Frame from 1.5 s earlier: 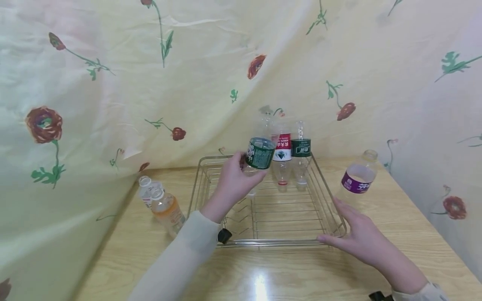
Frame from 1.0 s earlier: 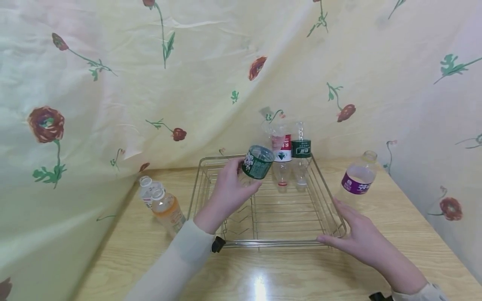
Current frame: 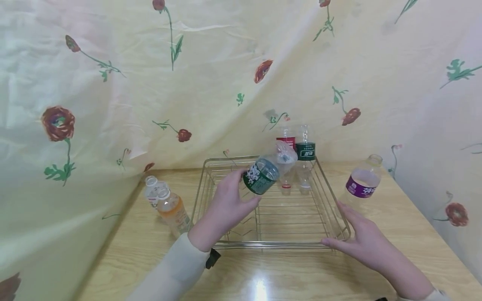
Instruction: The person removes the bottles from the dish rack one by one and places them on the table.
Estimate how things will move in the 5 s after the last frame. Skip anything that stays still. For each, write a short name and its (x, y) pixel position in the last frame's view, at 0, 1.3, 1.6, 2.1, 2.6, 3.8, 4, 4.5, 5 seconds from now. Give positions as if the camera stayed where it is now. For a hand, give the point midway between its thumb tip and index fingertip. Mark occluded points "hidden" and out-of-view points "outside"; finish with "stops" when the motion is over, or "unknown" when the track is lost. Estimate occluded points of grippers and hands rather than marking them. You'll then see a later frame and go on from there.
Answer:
clear plastic bottle with green floral label: (265, 172) (260, 187) (262, 191) (267, 199) (272, 207) (276, 220) (275, 219) (281, 217) (287, 212)
left hand: (264, 185) (256, 196) (255, 199) (257, 204) (264, 209) (273, 221) (274, 221) (269, 212) (260, 206)
right hand: (339, 219) (334, 217) (329, 214) (316, 210) (300, 210) (292, 221) (292, 221) (300, 219) (308, 214)

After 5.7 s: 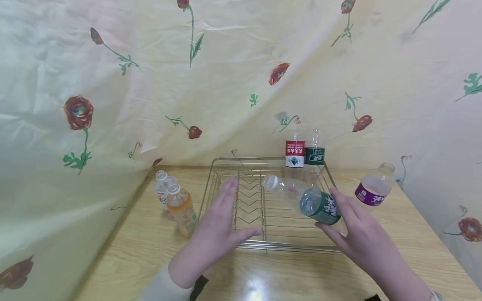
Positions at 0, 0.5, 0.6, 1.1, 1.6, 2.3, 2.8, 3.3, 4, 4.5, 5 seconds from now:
clear plastic bottle with green floral label: (311, 201) (330, 196) (333, 196) (345, 195) (356, 198) (385, 203) (393, 209) (395, 213) (385, 219) (378, 224) (378, 225)
left hand: (257, 206) (241, 211) (238, 213) (233, 214) (228, 216) (222, 219) (219, 222) stops
right hand: (333, 208) (350, 205) (353, 205) (361, 206) (369, 209) (389, 214) (390, 218) (391, 221) (383, 227) (378, 231) (378, 231)

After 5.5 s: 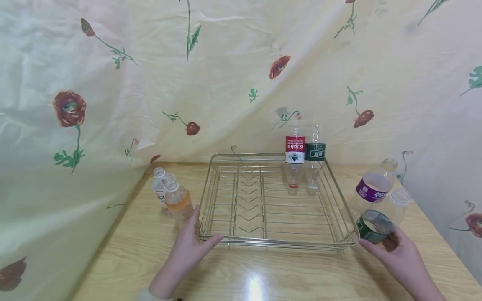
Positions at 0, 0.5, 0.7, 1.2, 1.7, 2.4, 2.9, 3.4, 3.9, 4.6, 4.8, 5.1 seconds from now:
right hand: (377, 229) (398, 225) (402, 221) (414, 212) (418, 206) (424, 199) (422, 197) (417, 190) (387, 190) (352, 186) (346, 184) (340, 182)

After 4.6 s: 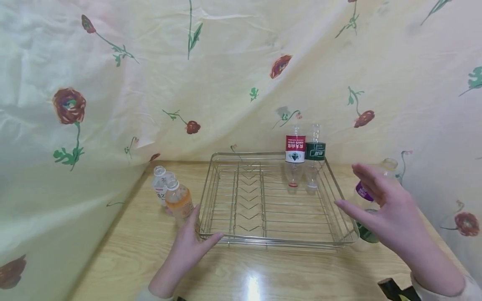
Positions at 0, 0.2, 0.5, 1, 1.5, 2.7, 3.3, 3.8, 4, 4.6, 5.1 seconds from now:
right hand: (352, 185) (346, 183) (340, 181) (332, 172) (325, 167) (310, 162) (301, 165) (299, 162) (299, 163) (295, 163) (293, 161)

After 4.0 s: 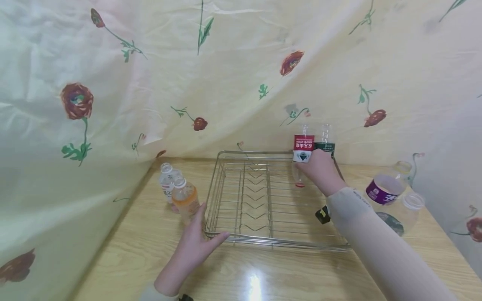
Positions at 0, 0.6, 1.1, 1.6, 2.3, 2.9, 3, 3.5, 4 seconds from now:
clear plastic bottle with red and white label: (302, 157) (299, 157) (298, 156) (297, 154) (296, 152) (293, 150) (293, 151) (293, 151) (292, 156)
right hand: (308, 164) (303, 163) (300, 161) (301, 161) (298, 160) (295, 161) (295, 161) (298, 161) (297, 165)

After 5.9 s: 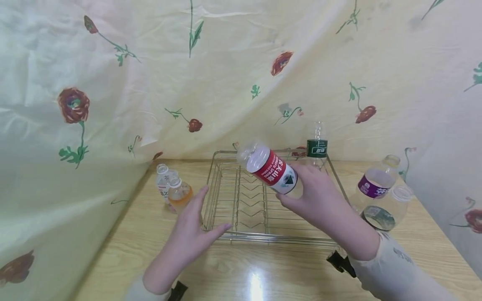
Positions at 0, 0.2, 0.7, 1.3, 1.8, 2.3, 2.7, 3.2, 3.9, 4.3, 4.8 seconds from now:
clear plastic bottle with red and white label: (280, 177) (281, 183) (276, 195) (276, 210) (270, 222) (264, 233) (261, 233) (257, 233) (243, 233) (234, 233) (223, 231)
left hand: (227, 204) (228, 202) (230, 203) (234, 204) (241, 212) (253, 227) (254, 234) (254, 233) (240, 234) (234, 239) (223, 239)
right hand: (289, 183) (290, 190) (288, 203) (288, 216) (285, 228) (281, 237) (278, 239) (275, 237) (279, 214) (304, 196) (327, 197)

